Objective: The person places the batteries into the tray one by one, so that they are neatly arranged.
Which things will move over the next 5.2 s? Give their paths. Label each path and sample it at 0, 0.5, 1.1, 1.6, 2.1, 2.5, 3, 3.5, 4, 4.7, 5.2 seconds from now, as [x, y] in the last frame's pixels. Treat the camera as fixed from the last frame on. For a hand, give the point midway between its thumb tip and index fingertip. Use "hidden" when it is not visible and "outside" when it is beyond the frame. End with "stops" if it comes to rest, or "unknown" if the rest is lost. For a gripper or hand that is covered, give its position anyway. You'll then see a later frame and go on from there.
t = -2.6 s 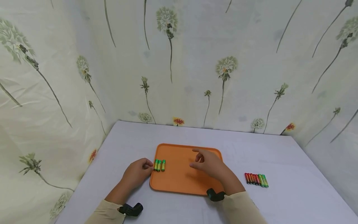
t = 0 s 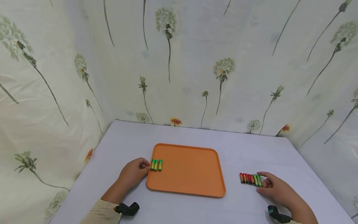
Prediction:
green and yellow battery: [260, 180] [260, 180] [260, 179] [262, 176] [241, 164] [221, 159] [206, 155] [193, 154] [184, 154] [175, 155] [167, 158]
right hand: [260, 178] [262, 177] [262, 176] [263, 173] [243, 163] [225, 157] [211, 154] [198, 154] [189, 154] [180, 156] [173, 159]

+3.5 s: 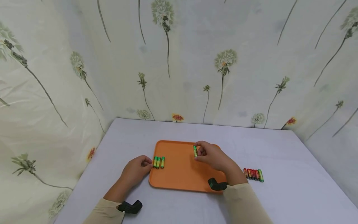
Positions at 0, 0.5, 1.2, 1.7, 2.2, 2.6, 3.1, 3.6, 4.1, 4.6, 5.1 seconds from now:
green and yellow battery: [195, 151] [186, 151] [177, 153] [169, 156] [167, 160] [165, 162] stops
right hand: [201, 151] [192, 151] [182, 153] [175, 156] [173, 159] [171, 162] [170, 161] [169, 161] [170, 160] [176, 156] [200, 150]

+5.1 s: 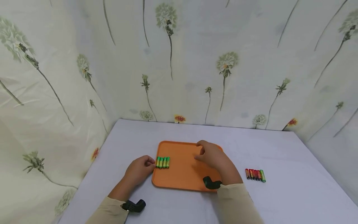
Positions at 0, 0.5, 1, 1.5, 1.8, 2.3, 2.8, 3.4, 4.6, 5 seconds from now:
green and yellow battery: [263, 176] [263, 176] [263, 176] [263, 176] [263, 176] [262, 175] [262, 175] [263, 174] [236, 158] [223, 157]
right hand: [202, 150] [228, 157] [255, 164] [264, 169] [262, 172] [262, 174] [262, 174] [263, 172] [238, 158] [225, 156]

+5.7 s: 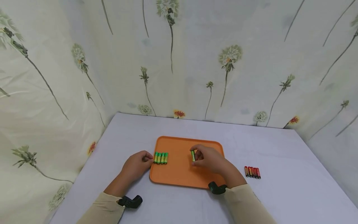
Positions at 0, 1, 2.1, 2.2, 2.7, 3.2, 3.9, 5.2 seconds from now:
green and yellow battery: [194, 156] [173, 157] [168, 158] stops
right hand: [197, 156] [178, 157] [173, 158] [173, 158] [173, 156] [179, 158] [206, 156] [260, 167]

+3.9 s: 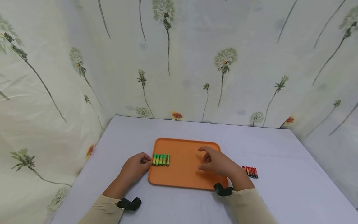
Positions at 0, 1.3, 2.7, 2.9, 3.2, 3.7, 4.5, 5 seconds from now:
red and black battery: [256, 172] [256, 172] [256, 172] [256, 172] [257, 173] [258, 172] [248, 159] [230, 154]
right hand: [204, 157] [257, 166] [256, 171] [256, 171] [256, 171] [257, 170] [248, 157] [232, 152]

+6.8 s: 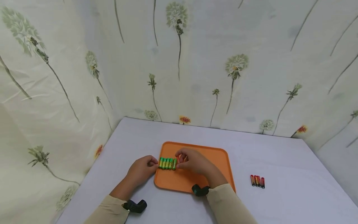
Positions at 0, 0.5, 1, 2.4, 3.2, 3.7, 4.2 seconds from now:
right hand: [183, 159] [183, 163] [183, 163] [184, 163] [184, 163] [195, 159] [229, 162]

